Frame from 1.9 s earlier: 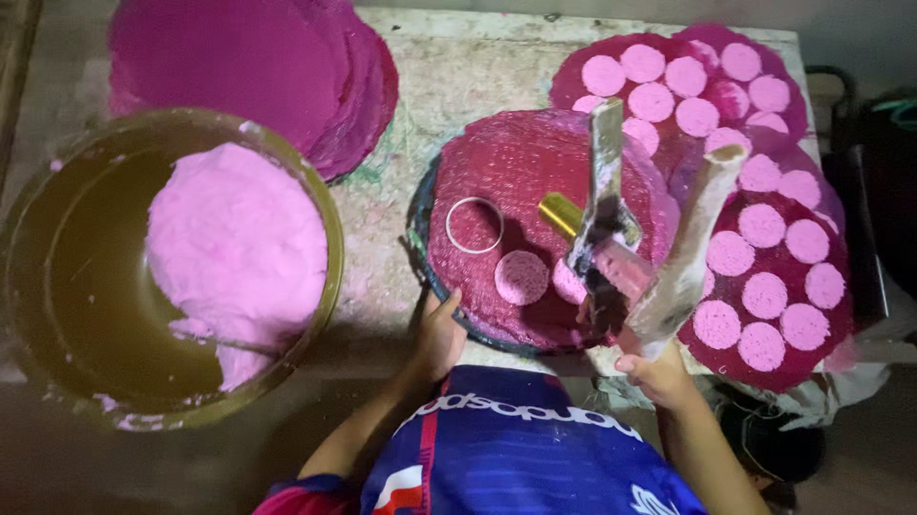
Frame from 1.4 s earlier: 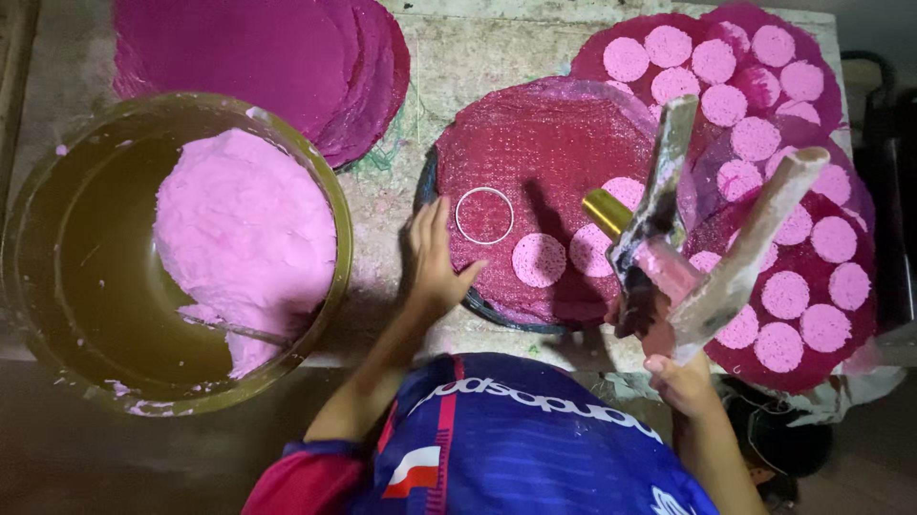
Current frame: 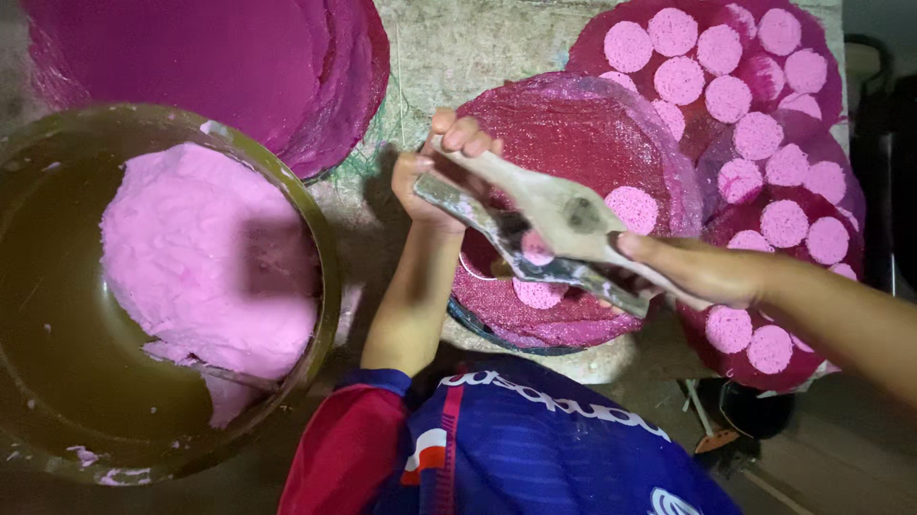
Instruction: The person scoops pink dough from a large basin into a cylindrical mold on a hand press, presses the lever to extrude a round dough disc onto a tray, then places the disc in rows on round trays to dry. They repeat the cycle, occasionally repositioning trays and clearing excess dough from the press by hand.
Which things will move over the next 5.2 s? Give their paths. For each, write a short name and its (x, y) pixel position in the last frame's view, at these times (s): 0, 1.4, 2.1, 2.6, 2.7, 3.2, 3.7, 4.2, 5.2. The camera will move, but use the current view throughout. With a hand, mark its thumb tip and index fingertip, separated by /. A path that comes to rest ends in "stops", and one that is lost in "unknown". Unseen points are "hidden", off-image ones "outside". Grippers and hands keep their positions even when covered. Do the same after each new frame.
wooden hand press with brass cylinder: (552, 232) (526, 200) (575, 221) (713, 262) (717, 257) (721, 254) (714, 248) (692, 232) (506, 164)
thin white ring mold: (486, 257) (486, 257) (486, 257) (497, 246) (497, 246) (497, 249) (496, 248) (489, 180) hidden
left hand: (422, 162)/(435, 126) (409, 117)/(427, 114) (461, 189)/(471, 166) (496, 277)/(500, 212) (496, 284)/(487, 202) (500, 272)/(498, 206) (498, 284)/(491, 196) (498, 206)/(468, 118) (369, 98)/(399, 112)
right hand: (619, 240)/(614, 283) (573, 223)/(582, 266) (661, 288)/(585, 260) (764, 336)/(682, 271) (767, 333)/(686, 306) (769, 336)/(696, 288) (760, 331)/(679, 283) (740, 309)/(659, 262) (547, 174)/(576, 216)

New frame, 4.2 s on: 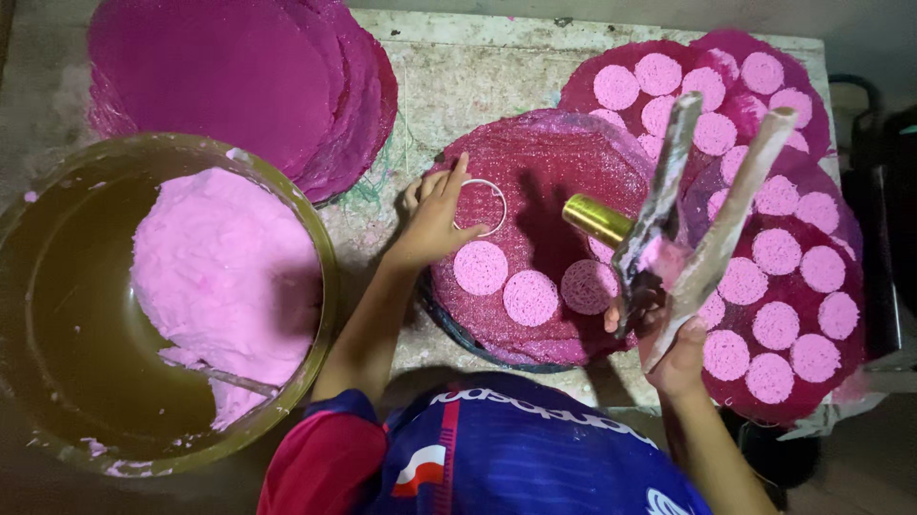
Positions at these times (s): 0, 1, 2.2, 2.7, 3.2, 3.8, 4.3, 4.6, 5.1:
wooden hand press with brass cylinder: (663, 257) (491, 193) (493, 163) (577, 186) (721, 273) (708, 284) outside (519, 511) (183, 353)
thin white ring mold: (477, 207) hidden (477, 211) (482, 212) (475, 200) (552, 235) (541, 203) stops
narrow dough spatula: (226, 376) (226, 376) (226, 376) (226, 376) (226, 376) (226, 376) (226, 376) (226, 376) (209, 340)
left hand: (487, 232)/(460, 153) (370, 134)/(396, 147) (373, 97)/(401, 112) (489, 208)/(492, 181) (497, 230)/(470, 165) (620, 312)/(626, 217) (555, 507)/(575, 489) (442, 502)/(467, 473) (225, 383)/(248, 390)
right hand: (708, 328)/(637, 286) (527, 202)/(557, 242) (526, 177)/(540, 183) (629, 247)/(585, 237) (742, 337)/(677, 319) (676, 348)/(672, 360) outside/(718, 511) outside/(631, 505) (153, 319)/(54, 329)

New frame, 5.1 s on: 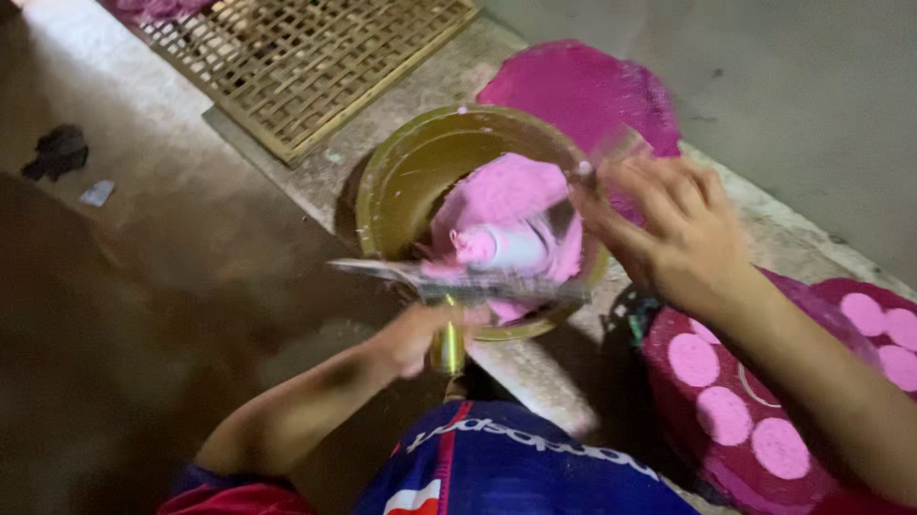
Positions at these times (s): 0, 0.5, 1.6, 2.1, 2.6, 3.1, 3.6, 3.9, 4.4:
wooden hand press with brass cylinder: (466, 275) (396, 201) (448, 233) (461, 243) (467, 255) (465, 248) (460, 230) (454, 205) (432, 179)
narrow dough spatula: (450, 279) (443, 254) (529, 285) (529, 267) (510, 269) (510, 266) (506, 249) (506, 219) (500, 179)
left hand: (474, 314)/(475, 332) (415, 228)/(406, 207) (447, 242)/(433, 193) (466, 266)/(466, 259) (476, 271)/(486, 255) (462, 257)/(467, 227) (464, 229)/(457, 204) (459, 225)/(454, 162) (451, 205)/(435, 168)
right hand: (607, 242)/(585, 209) (466, 275)/(470, 276) (587, 288)/(563, 281) (584, 303)/(566, 276) (543, 290)/(534, 266) (553, 288)/(550, 279) (547, 268)/(546, 252) (576, 253)/(562, 228) (545, 224)/(535, 180)

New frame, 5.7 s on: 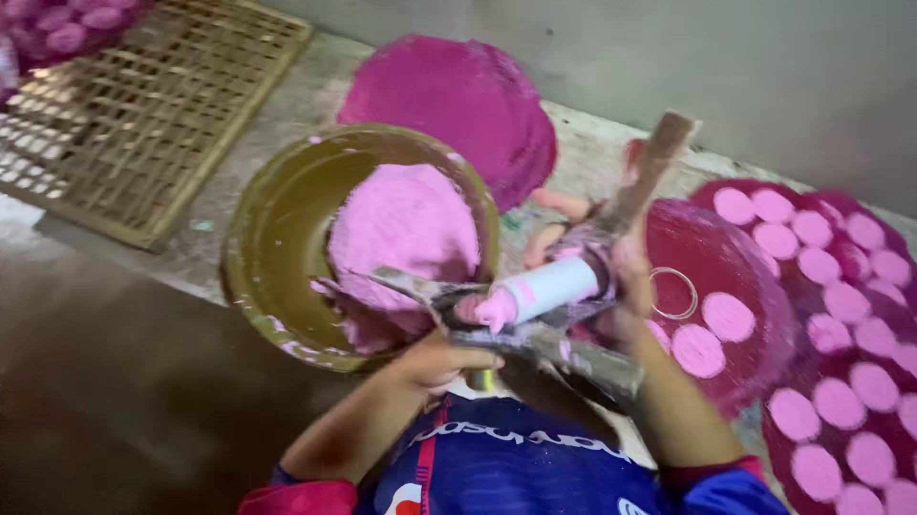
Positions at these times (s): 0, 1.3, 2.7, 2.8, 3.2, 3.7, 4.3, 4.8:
wooden hand press with brass cylinder: (537, 308) (766, 400) (737, 305) (727, 301) (685, 286) (702, 274) (703, 277) (710, 290)
left hand: (487, 345)/(501, 331) (670, 359)/(690, 329) (658, 226)/(673, 211) (645, 223)/(661, 213) (612, 205)/(622, 208) (635, 191)/(647, 198) (641, 200)/(650, 201) (661, 205)/(675, 212)
right hand: (636, 267)/(618, 176) outside/(743, 450) (796, 350)/(757, 387) (783, 335)/(748, 371) (739, 319)/(724, 376) (743, 310)/(725, 329) (746, 312)/(734, 345) (747, 331)/(713, 331)

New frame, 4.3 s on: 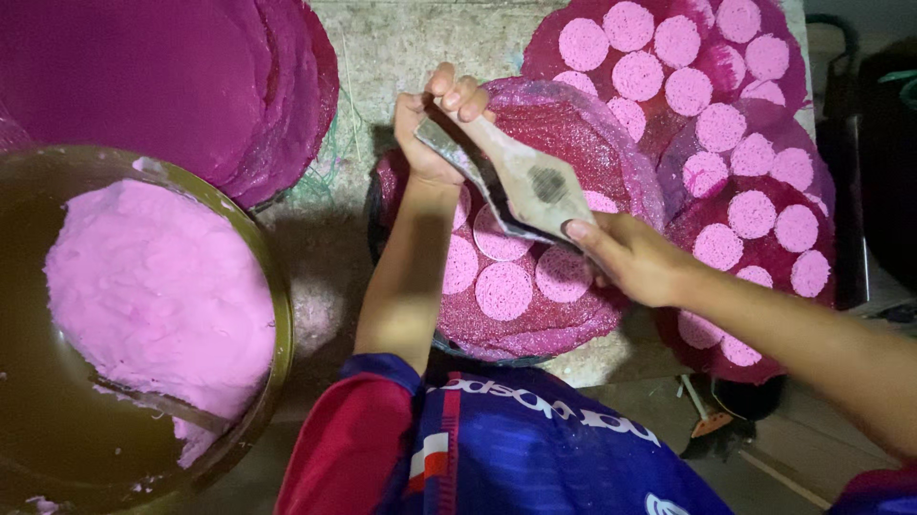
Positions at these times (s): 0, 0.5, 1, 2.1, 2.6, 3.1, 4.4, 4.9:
wooden hand press with brass cylinder: (527, 189) (538, 204) (698, 255) (739, 281) (672, 264) (520, 269) (427, 223) (444, 211)
thin white ring mold: (503, 232) (503, 232) (507, 235) (445, 256) stops
round tray stacked with red mesh sheets: (516, 219) (516, 219) (516, 219) (505, 212) (500, 211) stops
left hand: (425, 104)/(436, 102) (454, 101)/(477, 101) (490, 272)/(528, 195) (394, 169)/(398, 148) (435, 304)/(415, 256) (373, 240)/(427, 204) (288, 165)/(319, 183) (310, 147)/(337, 164)
right hand: (580, 224)/(582, 254) (580, 256)/(558, 244) (717, 342)/(660, 278) (751, 366)/(692, 311) (700, 343)/(638, 298) (582, 293)/(553, 332) (473, 244)/(497, 257) (489, 230)/(507, 241)

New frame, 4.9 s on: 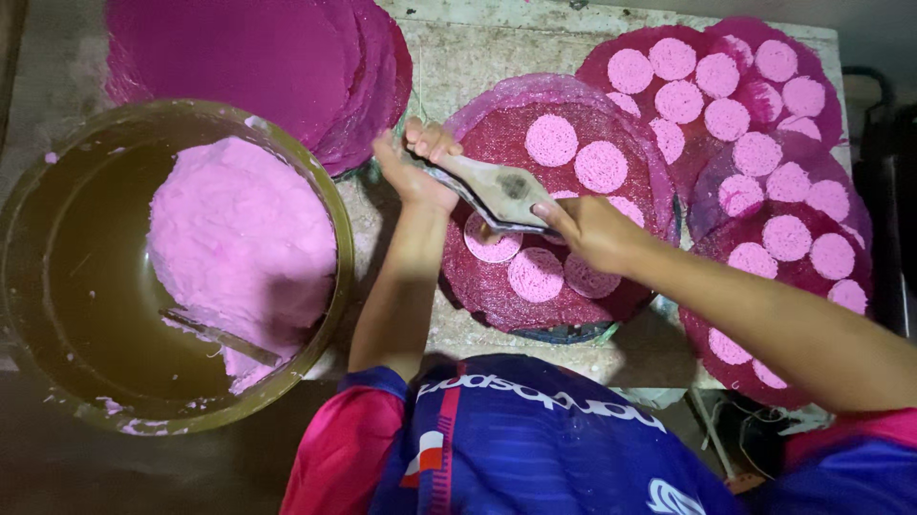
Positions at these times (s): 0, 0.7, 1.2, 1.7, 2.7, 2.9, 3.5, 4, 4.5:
wooden hand press with brass cylinder: (499, 193) (576, 185) (720, 239) (576, 428) (212, 387) (67, 317) (64, 320) outside (175, 269)
thin white ring mold: (493, 236) (491, 236) (500, 172) (495, 149) stops
narrow dough spatula: (222, 336) (222, 336) (222, 336) (222, 336) (222, 336) (222, 336) (220, 321) (218, 305) (155, 267)
left hand: (389, 127)/(411, 144) (490, 268)/(477, 192) (503, 211)/(491, 121) (586, 420)/(594, 389) (202, 450)/(249, 415) (131, 347)/(140, 337) (113, 315)/(83, 304) (26, 310)/outside (203, 287)/(171, 261)
right hand: (540, 209)/(552, 229) (629, 239)/(586, 244) (749, 299)/(681, 295) (666, 474)/(671, 391) (262, 243)/(186, 268) (177, 272)/(143, 220) (200, 293)/(194, 286) (253, 289)/(254, 289) (231, 244)/(203, 232)

